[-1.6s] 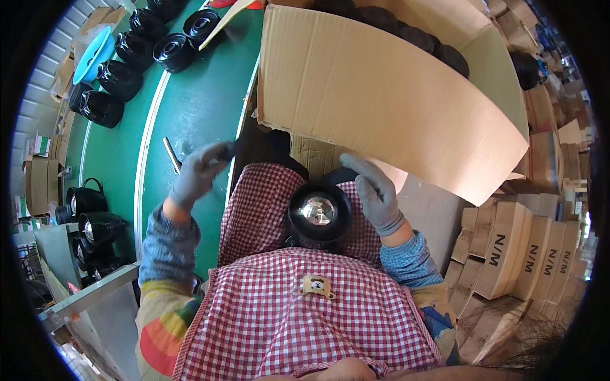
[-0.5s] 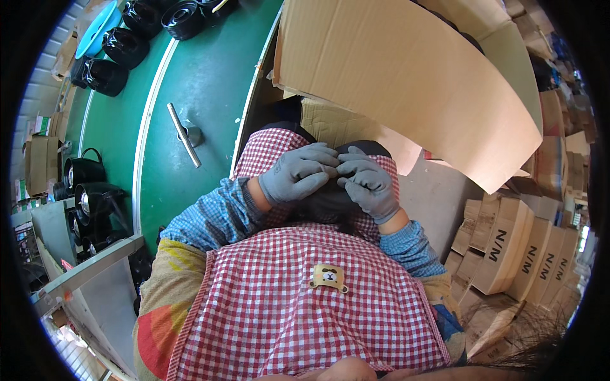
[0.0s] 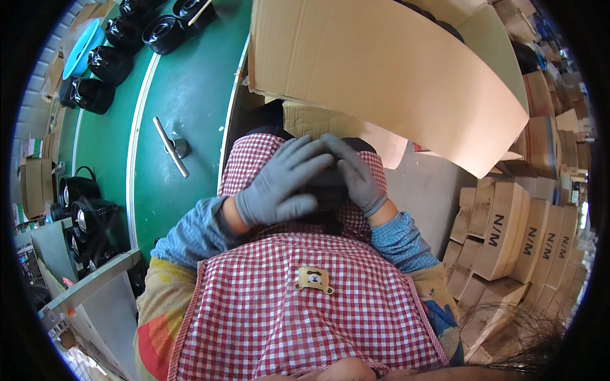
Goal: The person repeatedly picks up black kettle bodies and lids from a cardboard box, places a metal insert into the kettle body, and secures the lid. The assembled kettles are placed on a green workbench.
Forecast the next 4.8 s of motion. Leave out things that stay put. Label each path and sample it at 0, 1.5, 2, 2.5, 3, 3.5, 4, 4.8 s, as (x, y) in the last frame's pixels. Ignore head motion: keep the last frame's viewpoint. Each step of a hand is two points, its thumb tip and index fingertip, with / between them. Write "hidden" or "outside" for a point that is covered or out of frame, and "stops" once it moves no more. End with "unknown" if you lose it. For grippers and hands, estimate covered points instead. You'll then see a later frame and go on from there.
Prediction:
black kettle body: (322, 198) hidden (313, 193) (305, 199) (314, 195) stops
round black lid: (324, 179) hidden (321, 177) (310, 180) (316, 181) stops
metal T-handle wrench: (173, 147) (173, 147) (173, 147) (173, 147) (173, 147) (295, 141) (329, 157) (328, 161)
left hand: (317, 205)/(326, 158) (349, 157)/(345, 151) (336, 161)/(344, 153) (339, 172)/(350, 161) (179, 131)/(186, 109) (278, 152)/(271, 140) (310, 175)/(304, 163) (310, 180)/(307, 165)
right hand: (333, 166)/(324, 153) (285, 210)/(265, 181) (333, 201)/(313, 162) (320, 212)/(291, 185) (346, 170)/(342, 146) (321, 153)/(314, 118) (341, 158)/(331, 142) (341, 174)/(332, 139)

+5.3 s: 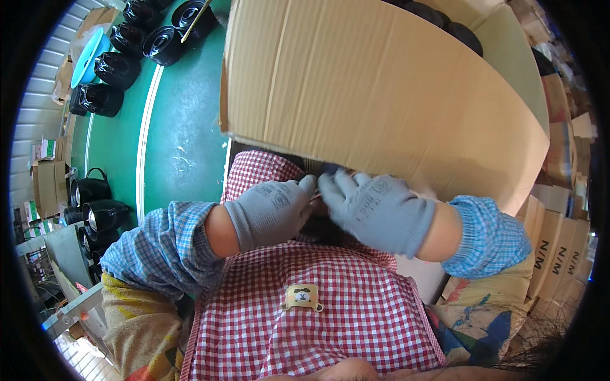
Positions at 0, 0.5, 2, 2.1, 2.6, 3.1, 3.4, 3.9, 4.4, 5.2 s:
black kettle body: (322, 229) (322, 229) (322, 229) (322, 229) (322, 229) (322, 229) (310, 207) (170, 170) (119, 93) (117, 87)
round black lid: (315, 204) (315, 204) (315, 204) (315, 204) (315, 204) (315, 204) (312, 189) (152, 138) hidden hidden
metal T-handle wrench: (315, 197) (323, 181) (320, 185) (316, 181) (315, 173) (323, 165) (350, 180) (305, 140) (206, 129) (188, 139)
left hand: (308, 207)/(303, 197) (313, 193)/(302, 188) (311, 176)/(298, 175) (311, 168)/(300, 166) (338, 151)/(329, 156) (342, 138)/(344, 132) (280, 238)/(270, 223) (151, 171)/(162, 171) (143, 102)/(145, 102) (90, 185)/(81, 184)
right hand: (342, 210)/(326, 174) (332, 199)/(336, 175) (326, 197)/(321, 177) (326, 182)/(312, 160) (317, 231)/(318, 242) (301, 242)/(316, 231) (443, 164)/(388, 199) (356, 78)/(332, 157) (196, 190)/(211, 174) (186, 187)/(173, 176)

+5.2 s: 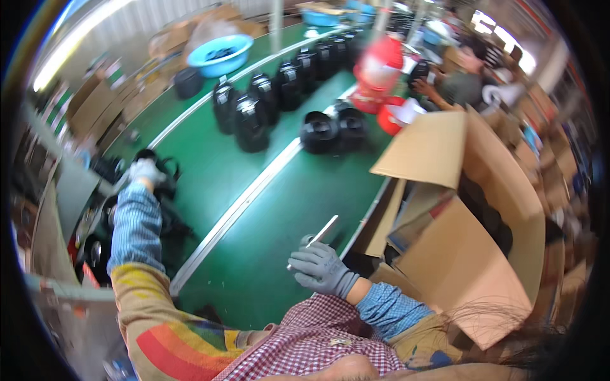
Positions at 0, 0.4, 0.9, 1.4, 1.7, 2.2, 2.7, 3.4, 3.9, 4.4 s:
black kettle body: (152, 170) (219, 110) (395, 329) (374, 334) (380, 327) stops
large open cardboard box: (467, 224) (467, 224) (467, 224) (467, 224) (470, 233) (464, 220) (465, 219) (469, 220) (468, 248) (468, 248)
stack of black lids: hidden hidden hidden hidden hidden (459, 185) (455, 183) (457, 183) (505, 175) (301, 198)
left hand: (164, 172)/(152, 158) (218, 139)/(233, 114) (368, 341)/(373, 336) (355, 330)/(363, 331) (453, 252)/(484, 230) (439, 264)/(457, 258) (445, 284)/(455, 279) (451, 271)/(461, 265) (428, 269)/(423, 212) (289, 201)/(287, 185)
right hand: (298, 278)/(291, 262) (395, 305)/(395, 294) (422, 324)/(431, 302) (421, 333)/(438, 315) (487, 293)/(509, 265) (477, 200)/(468, 215) (452, 204)/(455, 182) (468, 166)/(469, 160) (534, 193)/(525, 161) (313, 192)/(328, 172)

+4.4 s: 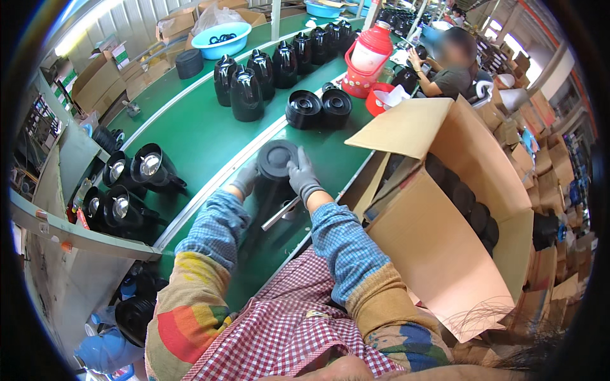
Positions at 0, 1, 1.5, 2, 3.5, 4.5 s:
black kettle body: (353, 302) (353, 302) (356, 299) (364, 314) (369, 315) (362, 321)
round black lid: (278, 158) (387, 289) (418, 301) (401, 294) (390, 301) (368, 311)
left hand: (267, 174)/(266, 159) (356, 276)/(367, 252) (340, 310)/(346, 304) (359, 317)/(361, 310) (369, 279)/(373, 274) (371, 301)/(375, 303)
right hand: (287, 163)/(303, 146) (396, 315)/(397, 285) (418, 319)/(425, 299) (402, 316)/(408, 292) (391, 324)/(399, 299) (378, 311)/(377, 311)

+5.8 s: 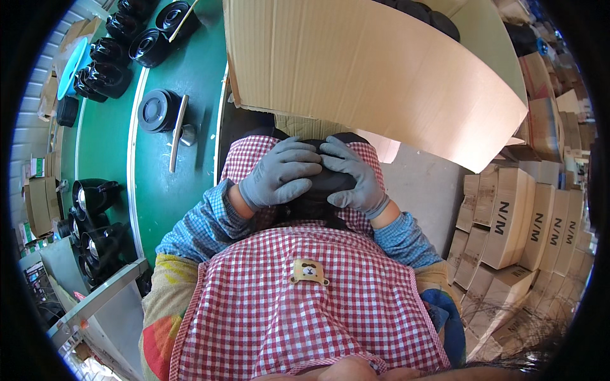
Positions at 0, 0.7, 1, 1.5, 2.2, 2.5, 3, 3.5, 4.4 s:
black kettle body: (315, 198) (318, 201) (314, 198) (308, 196) (312, 184) (296, 194) (297, 191) hidden hidden
left hand: (307, 184)/(318, 170) (322, 200)/(322, 137) (322, 194)/(326, 137) (316, 138)/(320, 131) (325, 146)/(335, 138) (353, 155)/(350, 153) (341, 155)/(345, 151) (341, 149)/(345, 144) (329, 142)/(341, 130)
right hand: (327, 206)/(320, 160) (331, 176)/(324, 145) (328, 183)/(319, 150) (307, 207)/(289, 155) (322, 201)/(298, 159) (303, 203)/(280, 174) (299, 200)/(278, 181) (293, 190)/(265, 178) (280, 203)/(262, 168)

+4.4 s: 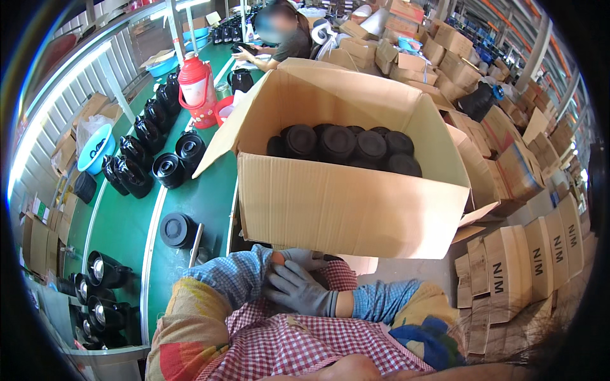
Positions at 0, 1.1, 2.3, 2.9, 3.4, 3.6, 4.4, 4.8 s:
metal T-handle wrench: (196, 247) (198, 254) (312, 286) (301, 275) (329, 263) (346, 266) (201, 272) (194, 279)
black kettle body: hidden (295, 297) (295, 297) (295, 297) (295, 297) (297, 295) (121, 198) (120, 196)
left hand: (320, 264)/(329, 254) (193, 268)/(190, 262) (290, 296)/(288, 285) (315, 258)/(308, 263) (267, 262)/(274, 253) (273, 321)/(285, 319) (121, 206)/(121, 207) (129, 203)/(123, 206)
right hand: (283, 311)/(268, 285) (310, 307)/(294, 269) (325, 290)/(318, 278) (291, 332)/(272, 320) (360, 267)/(335, 277) (388, 241)/(354, 261) (203, 322)/(209, 311) (187, 290)/(175, 280)

